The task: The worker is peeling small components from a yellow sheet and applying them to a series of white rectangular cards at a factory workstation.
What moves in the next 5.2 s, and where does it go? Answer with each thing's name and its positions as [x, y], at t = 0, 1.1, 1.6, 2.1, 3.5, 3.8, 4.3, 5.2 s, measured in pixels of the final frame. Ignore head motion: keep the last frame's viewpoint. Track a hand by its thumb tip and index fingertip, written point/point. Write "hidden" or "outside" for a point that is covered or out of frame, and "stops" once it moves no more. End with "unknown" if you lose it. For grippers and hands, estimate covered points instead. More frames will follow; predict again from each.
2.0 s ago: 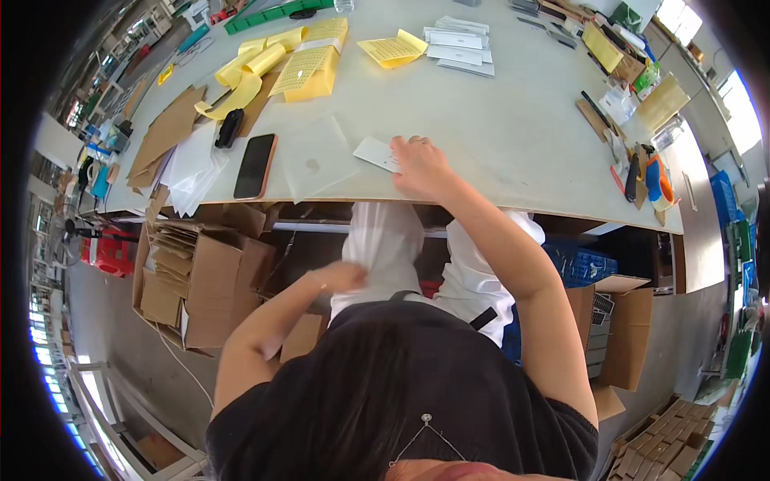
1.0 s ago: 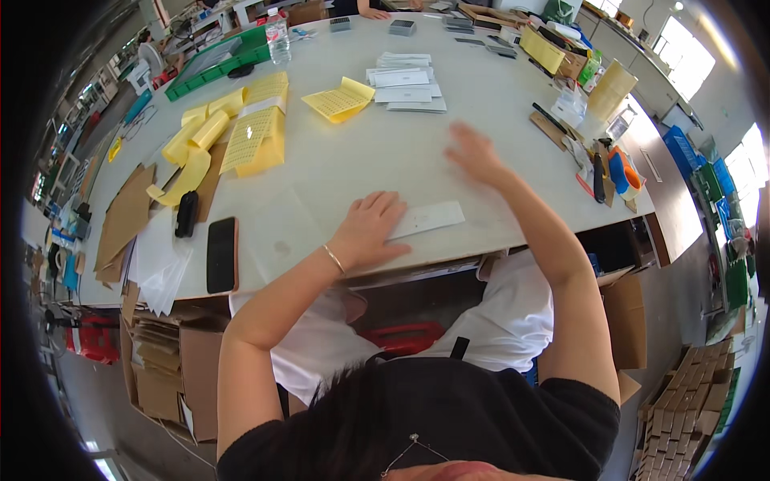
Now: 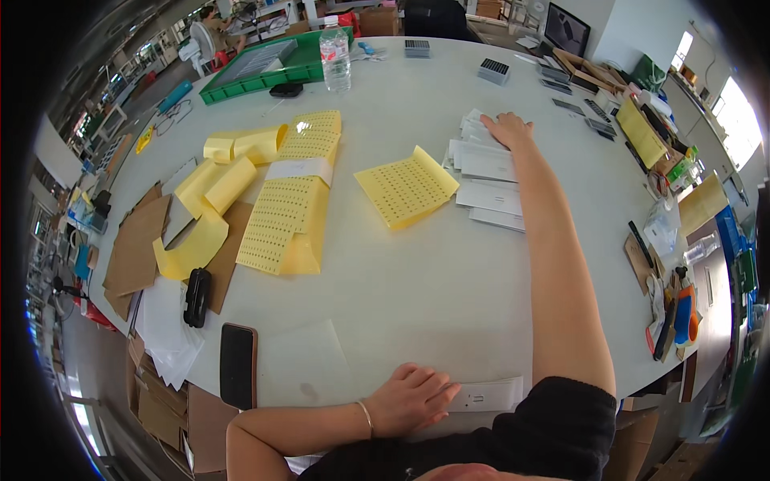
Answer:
yellow sticker sheet: [407, 188] [407, 188] [407, 188] [406, 193] [497, 421] [494, 427] [500, 475] [489, 434]
pile of white cards: [484, 168] [488, 235] stops
white card: [487, 165] [490, 254] [490, 254] [490, 254] [490, 254] [490, 254] [491, 268] [490, 276]
white card: [490, 196] [486, 292] stops
left hand: [442, 414]/[455, 387] [400, 264]/[392, 258] [364, 213]/[354, 210] [365, 186]/[367, 184] [481, 357]/[479, 368] [483, 371]/[479, 382] [485, 469]/[485, 461] [488, 384]/[486, 387]
right hand: [481, 120]/[498, 123] [519, 170]/[524, 153] [542, 294]/[558, 265] [502, 390]/[503, 357] [523, 297]/[522, 293] [504, 264]/[504, 251] [523, 289]/[518, 262] [505, 384]/[506, 379]

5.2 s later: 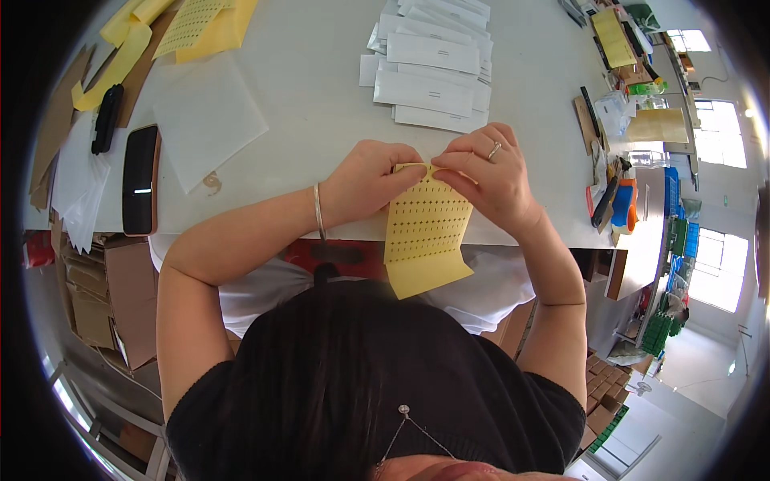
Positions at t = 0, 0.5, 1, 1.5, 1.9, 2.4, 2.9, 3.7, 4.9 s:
yellow sticker sheet: [427, 232] [436, 220] [431, 251] [430, 233] [438, 240] [450, 238] [444, 241] [438, 251] [448, 240]
white card: [423, 90] [423, 90] [408, 144] [424, 158] [424, 158] [424, 158] hidden hidden hidden
white card: hidden hidden [440, 86] [440, 86] [440, 86] [438, 90] [426, 161] [426, 161] hidden
white card: [438, 119] [438, 119] [438, 119] [438, 119] [438, 119] [438, 119] [438, 119] [442, 115] [436, 157]
left hand: [423, 170]/[419, 180] [426, 161]/[422, 178] [425, 192]/[420, 204] [424, 162]/[418, 186] [432, 178]/[420, 200] [428, 196]/[426, 207] [427, 181]/[421, 198] [435, 204]/[422, 214] [433, 169]/[420, 197]
right hand: [443, 174]/[446, 164] [436, 91]/[438, 82] [436, 163]/[431, 126] [442, 175]/[442, 173] [462, 91]/[463, 89] [461, 109]/[464, 74] [445, 185]/[444, 173] [460, 127]/[463, 98] [447, 86]/[448, 83]

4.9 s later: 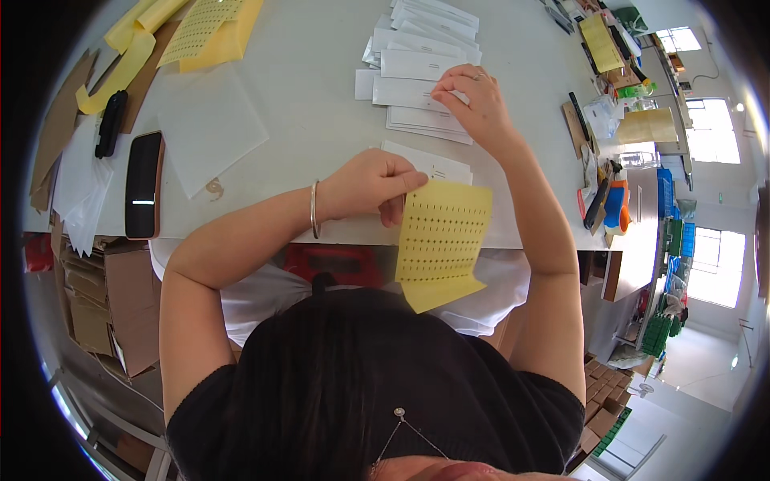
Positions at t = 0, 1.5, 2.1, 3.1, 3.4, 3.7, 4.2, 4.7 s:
yellow sticker sheet: [442, 243] [435, 238] [432, 252] [443, 184] [439, 190] [429, 223] [398, 249] [398, 245]
white card: [421, 65] [421, 65] [421, 80] hidden hidden [413, 154] stops
white card: [416, 94] hidden [420, 167] hidden hidden hidden hidden hidden
left hand: [425, 176]/[414, 203] [414, 150]/[412, 184] [428, 191]/[404, 216] [413, 150]/[414, 125] [413, 173]/[425, 133] [411, 182]/[412, 169] [414, 194]/[411, 185] [414, 176]/[399, 180]
right hand: [437, 96]/[438, 93] [429, 169]/[429, 165] [442, 90]/[441, 74] [477, 186]/[494, 145] [472, 185]/[480, 151] [482, 186]/[485, 170] [436, 194]/[435, 183] [450, 174]/[450, 170]

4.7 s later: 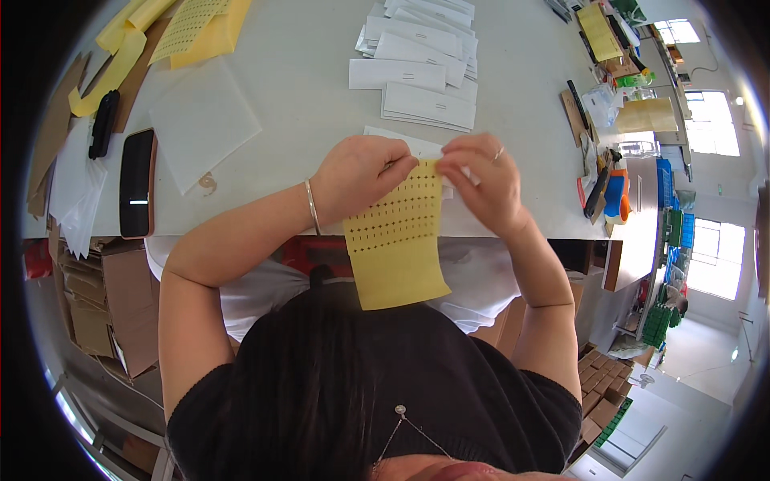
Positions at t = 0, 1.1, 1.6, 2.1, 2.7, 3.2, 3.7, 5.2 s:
yellow sticker sheet: [396, 234] [390, 244] [389, 244] [393, 242] [388, 241] [401, 236] [407, 232] [413, 226]
white card: [428, 105] [407, 146] [409, 145] [409, 145] hidden hidden hidden hidden
white card: hidden [424, 115] [424, 115] [417, 114] [404, 142] [409, 131] [409, 131] hidden
white card: [397, 75] [397, 75] [397, 75] [397, 75] [397, 75] [397, 75] [399, 71] [410, 133]
left hand: [411, 164]/[396, 168] [413, 181]/[396, 183] [411, 179]/[397, 179] [413, 180]/[405, 177] [409, 179]/[400, 176] [410, 164]/[397, 171] stops
right hand: [447, 161]/[447, 157] [442, 175]/[437, 164] [438, 176]/[436, 168] [440, 122]/[440, 113] [437, 164]/[436, 141] [440, 164]/[439, 162] [444, 109]/[442, 100] [407, 77]/[408, 66]

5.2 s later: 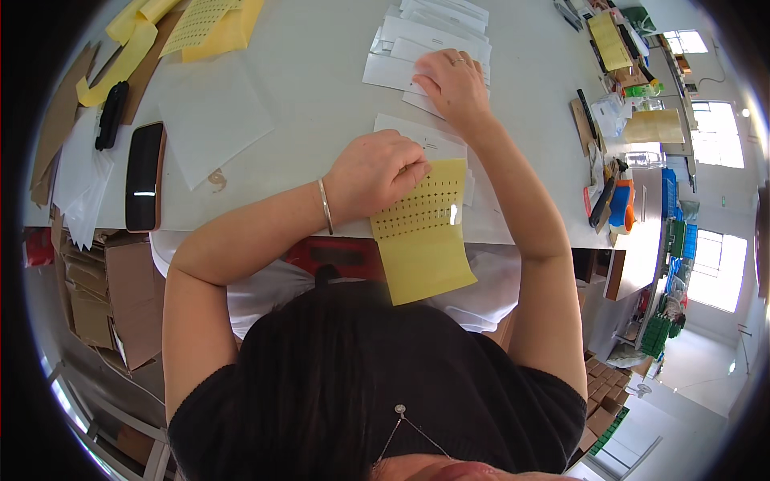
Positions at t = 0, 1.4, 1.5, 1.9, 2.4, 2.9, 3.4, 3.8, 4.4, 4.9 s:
yellow sticker sheet: [422, 231] [422, 233] [421, 233] [421, 240] [420, 235] [433, 218] [432, 229] [433, 225] [432, 214] [434, 210]
white card: hidden [428, 74] [426, 73] [432, 79] [416, 130] [416, 130] [416, 130] hidden hidden hidden
white card: hidden [426, 41] [426, 41] [426, 41] [426, 41] [426, 41] [419, 36] [406, 107] [403, 118] hidden
left hand: [426, 169]/[412, 169] [415, 168]/[408, 172] [415, 170]/[408, 174] [418, 183]/[411, 184] [415, 173]/[409, 173] [419, 159]/[414, 161] [426, 175]/[415, 176] [418, 170]/[413, 170] [408, 140]/[405, 151] [414, 149]/[408, 156]
right hand: [421, 81]/[422, 70] [452, 76]/[453, 76] [444, 77]/[446, 71] [452, 98]/[456, 73] [441, 168]/[439, 157] [463, 90]/[461, 87] [437, 47]/[436, 29] [431, 118]/[434, 95] [435, 137]/[443, 135] [438, 50]/[436, 39]

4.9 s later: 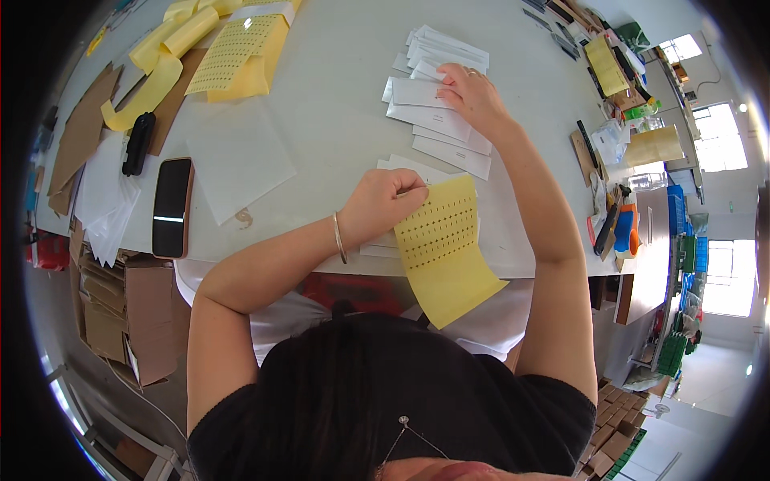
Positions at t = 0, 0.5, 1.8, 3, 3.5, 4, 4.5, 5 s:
yellow sticker sheet: [443, 248] [445, 258] [454, 258] [457, 246] [458, 258] [451, 254] [454, 240] [452, 241]
white card: [427, 94] [419, 164] [429, 165] hidden hidden hidden hidden hidden
white card: hidden [439, 101] [434, 107] [428, 163] hidden hidden hidden hidden
white card: hidden hidden hidden [428, 109] [426, 164] [424, 161] [424, 161] hidden
left hand: [423, 192]/[419, 199] [424, 203]/[420, 207] [435, 208]/[432, 212] [429, 198]/[427, 207] [431, 208]/[428, 213] [425, 191]/[425, 203] [423, 183]/[422, 194] [419, 176]/[419, 188]
right hand: [443, 95]/[441, 84] [443, 174]/[444, 156] [448, 129]/[451, 101] [440, 120]/[442, 104] [450, 162]/[444, 156] [447, 192]/[449, 190] [452, 115]/[448, 114] [441, 174]/[442, 173]

